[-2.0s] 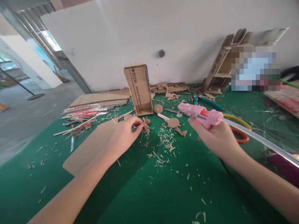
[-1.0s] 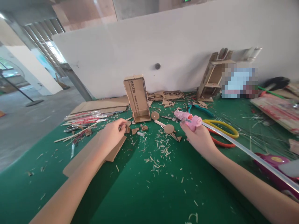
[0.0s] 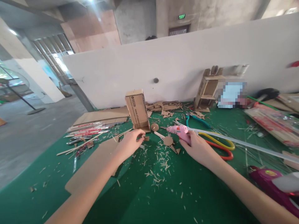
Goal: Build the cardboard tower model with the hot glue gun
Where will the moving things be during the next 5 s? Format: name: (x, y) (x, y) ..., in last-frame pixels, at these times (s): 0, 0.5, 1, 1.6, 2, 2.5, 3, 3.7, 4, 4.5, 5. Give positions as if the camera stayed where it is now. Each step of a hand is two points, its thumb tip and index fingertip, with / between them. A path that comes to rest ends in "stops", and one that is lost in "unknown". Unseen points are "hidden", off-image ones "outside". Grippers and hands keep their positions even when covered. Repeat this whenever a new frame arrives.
tall open cardboard box tower: (138, 111) (138, 111) (138, 111) (138, 111) (138, 111) (138, 111) (138, 111) (139, 114) (134, 104) (141, 134) (147, 141)
small cardboard piece with wooden stick: (146, 138) (147, 137) (152, 139) (151, 138) (161, 151) (165, 148) (168, 147) (160, 149) (161, 148) (174, 126) (150, 114)
left hand: (144, 137)/(146, 136) (145, 134)/(143, 138) (153, 136)/(152, 139) (150, 140)/(148, 136) (156, 152)/(159, 148) (139, 148)/(141, 150) (132, 136)/(134, 132) (144, 103)/(134, 93) (139, 105)/(130, 89) (145, 131)/(132, 106) (147, 128)/(141, 116)
right hand: (183, 139)/(185, 135) (168, 155)/(169, 144) (160, 145)/(155, 141) (160, 165)/(163, 159) (165, 155)/(162, 151) (170, 154)/(170, 152) (171, 153)/(172, 153) (165, 154)/(165, 153) (166, 154)/(168, 154) (176, 138)/(179, 128) (156, 123)/(155, 119)

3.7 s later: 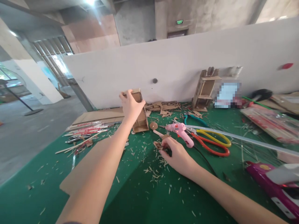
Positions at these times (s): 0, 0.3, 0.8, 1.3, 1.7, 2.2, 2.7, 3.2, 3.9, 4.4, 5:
pink hot glue gun: (179, 131) (179, 131) (179, 131) (179, 131) (179, 131) (179, 131) (180, 130) (178, 124) (176, 139) (173, 134) (175, 134)
tall open cardboard box tower: (138, 113) (133, 102) (141, 129) (146, 136) stops
small cardboard piece with wooden stick: (158, 146) (160, 145) (172, 119) (149, 109) (148, 107) (146, 104) (145, 103) (147, 105) (149, 107) stops
left hand: (143, 101)/(133, 91) (138, 102)/(130, 86) (144, 125)/(132, 101) (146, 122)/(141, 111) (147, 100)/(146, 94) (146, 100)/(145, 99) (144, 100)/(144, 96) (146, 102)/(145, 100) (149, 103)/(145, 101) (147, 102)/(145, 101) (147, 102)/(145, 101)
right hand: (164, 150)/(163, 149) (164, 150)/(166, 149) (173, 129)/(175, 118) (154, 117)/(154, 113) (155, 115)/(151, 110) (171, 138)/(176, 142) (182, 131)/(193, 139) (180, 129)/(180, 129) (163, 143)/(169, 148) (163, 138)/(176, 149) (164, 138)/(178, 151)

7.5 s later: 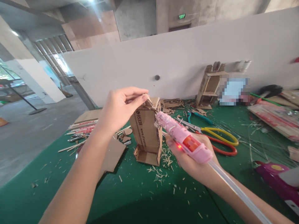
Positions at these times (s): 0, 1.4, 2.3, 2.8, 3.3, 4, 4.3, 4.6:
pink hot glue gun: (183, 136) (188, 133) (188, 137) (187, 138) (188, 139) (187, 133) (186, 130) (185, 126)
small cardboard piece with wooden stick: (149, 103) (147, 102) (146, 103) (146, 102) (147, 102) (140, 95) stops
left hand: (148, 97)/(149, 94) (145, 97)/(150, 94) (145, 96)/(150, 95) (145, 95)/(151, 94) (145, 95)/(149, 94) (140, 87)/(141, 87) (140, 88)/(139, 88) (139, 88)/(140, 90)
right hand: (167, 139)/(184, 154) (171, 140)/(179, 153) (169, 142)/(182, 156) (167, 145)/(184, 160) (167, 145)/(182, 160) unknown

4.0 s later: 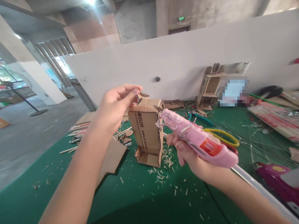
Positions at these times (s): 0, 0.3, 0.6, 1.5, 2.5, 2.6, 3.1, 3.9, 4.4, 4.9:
pink hot glue gun: (187, 134) (187, 131) (186, 128) (184, 126) (183, 129) (184, 127) (180, 131) (179, 133) (180, 130) (183, 129)

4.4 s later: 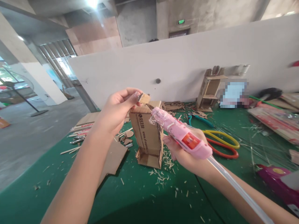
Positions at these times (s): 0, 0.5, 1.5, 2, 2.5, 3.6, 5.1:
pink hot glue gun: (181, 133) (184, 131) (185, 131) (186, 133) (184, 131) (183, 136) (180, 140)
right hand: (161, 138)/(175, 149) (163, 135)/(177, 150) (163, 135)/(179, 152) (162, 137)/(177, 153) (163, 134)/(178, 151) (160, 140)/(178, 157) (160, 141)/(176, 157)

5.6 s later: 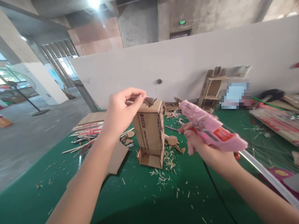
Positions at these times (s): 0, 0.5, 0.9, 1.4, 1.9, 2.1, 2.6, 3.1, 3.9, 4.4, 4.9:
pink hot glue gun: (210, 126) (207, 133) (205, 135) (190, 116) (185, 103) (182, 104) stops
small cardboard piece with wooden stick: (149, 101) (156, 106) (156, 106) (154, 105) (155, 106) (155, 107) (155, 106) (151, 105) stops
left hand: (147, 96)/(148, 96) (149, 99)/(155, 102) (149, 101)/(155, 103) (151, 104)/(159, 101) (152, 104)/(157, 99) (152, 105)/(157, 98) (151, 104)/(157, 99) (130, 103)/(142, 90) (148, 115)/(153, 98) (148, 113)/(154, 96) (149, 113)/(155, 95)
right hand: (182, 132)/(185, 139) (185, 134)/(183, 138) (184, 135)/(182, 140) (168, 125)/(172, 118) (166, 109)/(168, 108) (165, 110)/(166, 112) (166, 108)/(166, 111) (167, 108)/(163, 107) (168, 107)/(162, 106) (168, 108)/(164, 104) (169, 108)/(165, 100)

